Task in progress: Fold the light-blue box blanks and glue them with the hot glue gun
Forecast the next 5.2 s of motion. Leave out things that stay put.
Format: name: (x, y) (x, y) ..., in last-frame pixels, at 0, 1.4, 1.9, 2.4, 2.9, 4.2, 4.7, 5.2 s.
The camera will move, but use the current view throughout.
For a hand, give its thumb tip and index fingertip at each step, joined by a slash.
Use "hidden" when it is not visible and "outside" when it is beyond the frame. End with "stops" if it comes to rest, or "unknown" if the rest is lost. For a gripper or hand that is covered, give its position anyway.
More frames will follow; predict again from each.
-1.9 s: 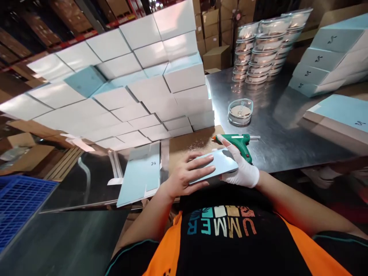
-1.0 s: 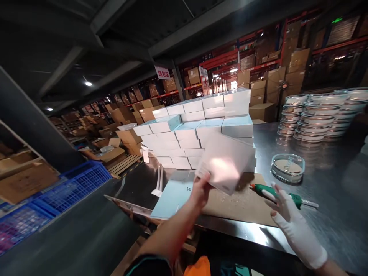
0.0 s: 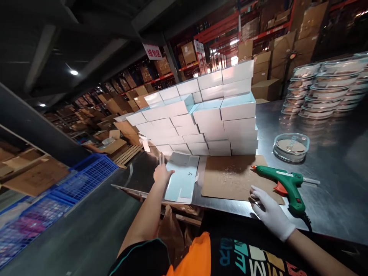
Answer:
light-blue box: hidden (282, 203) (259, 202) (258, 193) (264, 198) (256, 195) (270, 205) (260, 202)
green hot glue gun: (284, 182) (284, 182) (279, 180) (310, 212) hidden (290, 181) stops
right hand: (252, 202)/(249, 195) (279, 187)/(280, 166) (287, 202)/(292, 185) (294, 207)/(295, 201) unknown

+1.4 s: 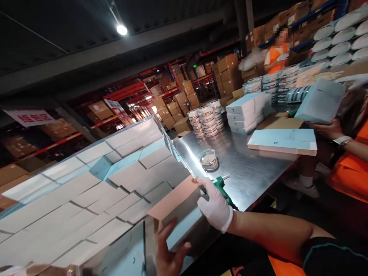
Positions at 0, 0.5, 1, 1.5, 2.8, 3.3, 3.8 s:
light-blue box: (181, 215) (168, 227) (159, 222) (162, 224) (167, 222) (169, 225) (172, 226)
green hot glue gun: (221, 189) (209, 186) (217, 200) hidden (192, 190) stops
left hand: (181, 236)/(164, 221) (150, 234)/(145, 222) (167, 215)/(159, 206) (168, 218)/(159, 207) (170, 229)/(169, 216) (176, 245)/(174, 220) (183, 241)/(178, 211)
right hand: (195, 197)/(190, 181) (217, 199)/(215, 183) (207, 204)/(207, 199) unknown

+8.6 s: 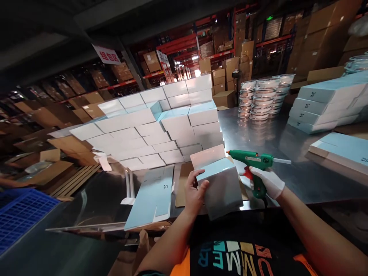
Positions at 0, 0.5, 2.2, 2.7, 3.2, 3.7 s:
light-blue box: (219, 184) (221, 183) (194, 100) (173, 109) stops
green hot glue gun: (253, 163) (249, 188) (249, 188) (236, 170) (243, 174) hidden
left hand: (208, 178)/(204, 171) (209, 182)/(208, 174) (167, 177)/(163, 172) (197, 202)/(198, 192) (209, 214)/(214, 201) (221, 218)/(228, 200)
right hand: (247, 165)/(243, 172) (228, 163)/(223, 159) (198, 99)/(207, 98) (233, 171)/(234, 165) (238, 185)/(239, 171) unknown

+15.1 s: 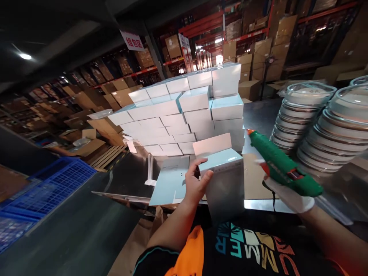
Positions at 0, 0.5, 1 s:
light-blue box: (222, 178) (228, 174) (235, 181)
green hot glue gun: (283, 165) (276, 173) (270, 179)
left hand: (211, 170)/(206, 161) (227, 174)/(218, 163) (222, 170)/(217, 161)

